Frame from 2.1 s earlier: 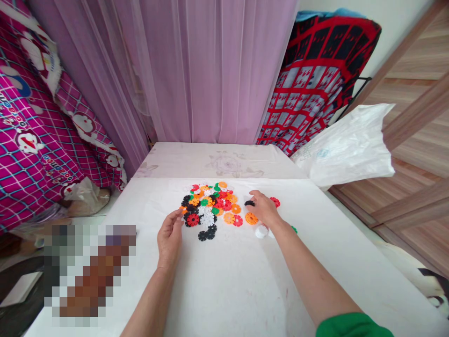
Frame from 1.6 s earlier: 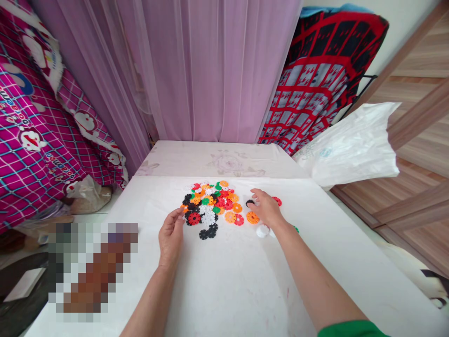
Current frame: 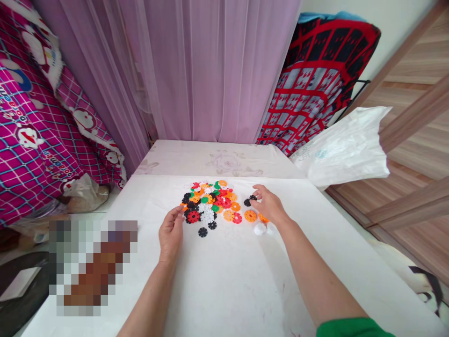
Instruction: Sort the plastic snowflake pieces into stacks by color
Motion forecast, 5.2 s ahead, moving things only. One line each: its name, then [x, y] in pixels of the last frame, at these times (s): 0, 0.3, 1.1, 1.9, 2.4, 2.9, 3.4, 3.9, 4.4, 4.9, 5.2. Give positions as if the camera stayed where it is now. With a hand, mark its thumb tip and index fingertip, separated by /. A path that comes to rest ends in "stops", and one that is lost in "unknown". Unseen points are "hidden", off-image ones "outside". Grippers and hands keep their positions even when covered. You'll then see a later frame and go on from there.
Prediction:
black snowflake piece: [203, 232] [203, 232] [203, 232] [224, 219] [250, 200] [248, 202] [248, 202] hidden hidden hidden hidden
black snowflake piece: [212, 225] [212, 225] [212, 225] [212, 225] [212, 225] [212, 225] [213, 225] [241, 210] [250, 199] stops
right hand: [252, 202]/[250, 190] [252, 203]/[248, 191] [233, 217]/[226, 214] [225, 224]/[222, 211] [250, 202]/[249, 193] [251, 203]/[247, 198] [214, 230]/[214, 222] [241, 214]/[241, 204] [251, 202]/[252, 193] [263, 197]/[257, 192] [258, 199]/[254, 196]

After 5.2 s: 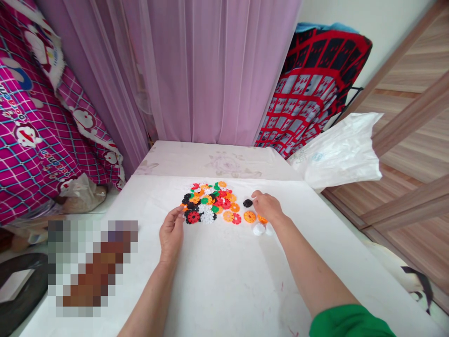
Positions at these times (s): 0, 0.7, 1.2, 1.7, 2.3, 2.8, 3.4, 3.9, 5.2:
white snowflake piece: hidden hidden [208, 219] [210, 222] [211, 227] [211, 227] [211, 227] [211, 227] [233, 238]
right hand: [257, 201]/[253, 197] [233, 205]/[229, 206] [211, 228]/[206, 225] [211, 230]/[209, 223] [237, 245]/[233, 238] [236, 248]/[238, 235] [236, 247]/[239, 234] [209, 231]/[213, 224] [232, 241]/[232, 236]

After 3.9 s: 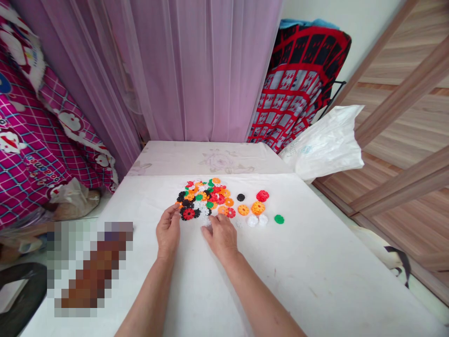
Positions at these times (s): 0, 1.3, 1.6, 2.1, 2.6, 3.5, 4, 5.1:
white snowflake piece: [206, 222] [227, 232] [230, 223] [229, 223] hidden hidden hidden hidden
white snowflake piece: hidden hidden hidden hidden [205, 211] [206, 210] [231, 224] [226, 221]
right hand: [205, 226]/[208, 220] [227, 235]/[227, 230] [230, 226]/[231, 221] [230, 226]/[230, 221] [210, 217]/[209, 212] [210, 213]/[209, 205] [234, 230]/[236, 218] [227, 226]/[225, 218]

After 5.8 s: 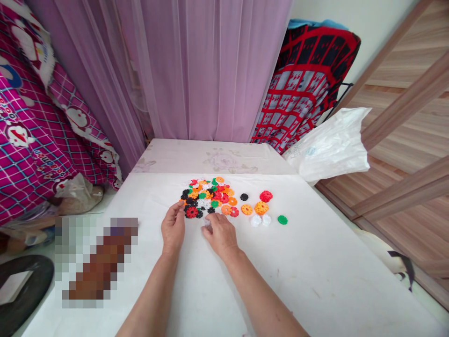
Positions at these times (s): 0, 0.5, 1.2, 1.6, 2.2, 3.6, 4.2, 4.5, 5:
white snowflake piece: [206, 221] [233, 220] stops
right hand: [207, 227]/[205, 220] [233, 224]/[235, 211] [233, 227]/[233, 213] [233, 226]/[233, 213] [234, 224]/[232, 214] [268, 225]/[263, 223] [235, 240]/[228, 241] [239, 237]/[234, 237] [242, 243]/[235, 245]

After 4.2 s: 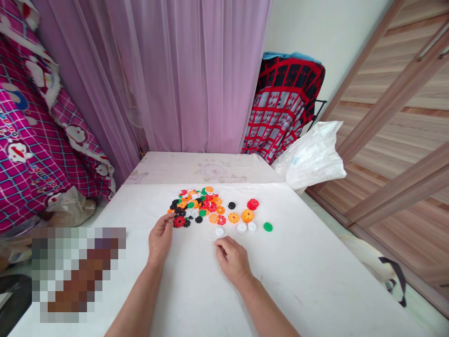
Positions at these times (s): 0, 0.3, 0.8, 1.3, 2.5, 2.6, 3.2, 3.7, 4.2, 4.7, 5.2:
orange snowflake piece: [213, 218] [213, 218] [213, 218] [213, 218] [212, 215] [219, 211] [233, 215] hidden hidden hidden [234, 217]
red snowflake piece: [222, 220] [222, 220] [222, 220] [222, 220] [222, 220] [222, 220] [222, 220] [222, 220] [222, 220] [222, 218] [250, 197]
right hand: [221, 248]/[215, 249] [225, 245]/[220, 245] [228, 251]/[222, 253] [214, 221]/[215, 215] [214, 219]/[211, 209] [219, 215]/[217, 203] [235, 217]/[230, 207] [225, 221]/[224, 213] [224, 224]/[222, 215] [224, 219]/[222, 215] [254, 197]/[254, 199]

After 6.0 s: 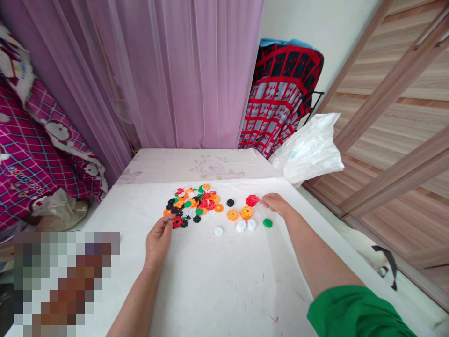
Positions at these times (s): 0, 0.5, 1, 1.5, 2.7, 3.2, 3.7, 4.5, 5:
stack of red snowflake pieces: [252, 201] [252, 201] [248, 196] [242, 190] stops
red snowflake piece: hidden hidden hidden [209, 205] [210, 205] [241, 196] [241, 201] stops
left hand: [171, 221]/[173, 217] [171, 221]/[174, 217] [172, 221]/[174, 217] [172, 221]/[174, 218] [172, 221]/[175, 217] [172, 221]/[175, 217] [172, 221]/[175, 218] [157, 217]/[161, 211] [155, 220]/[158, 209]
right hand: [258, 200]/[261, 200] [253, 206]/[255, 205] [248, 200]/[249, 199] [242, 194]/[243, 193] [211, 210]/[211, 202] [240, 201]/[242, 192] [242, 201]/[243, 195] [204, 209]/[203, 203] [211, 207]/[211, 196]

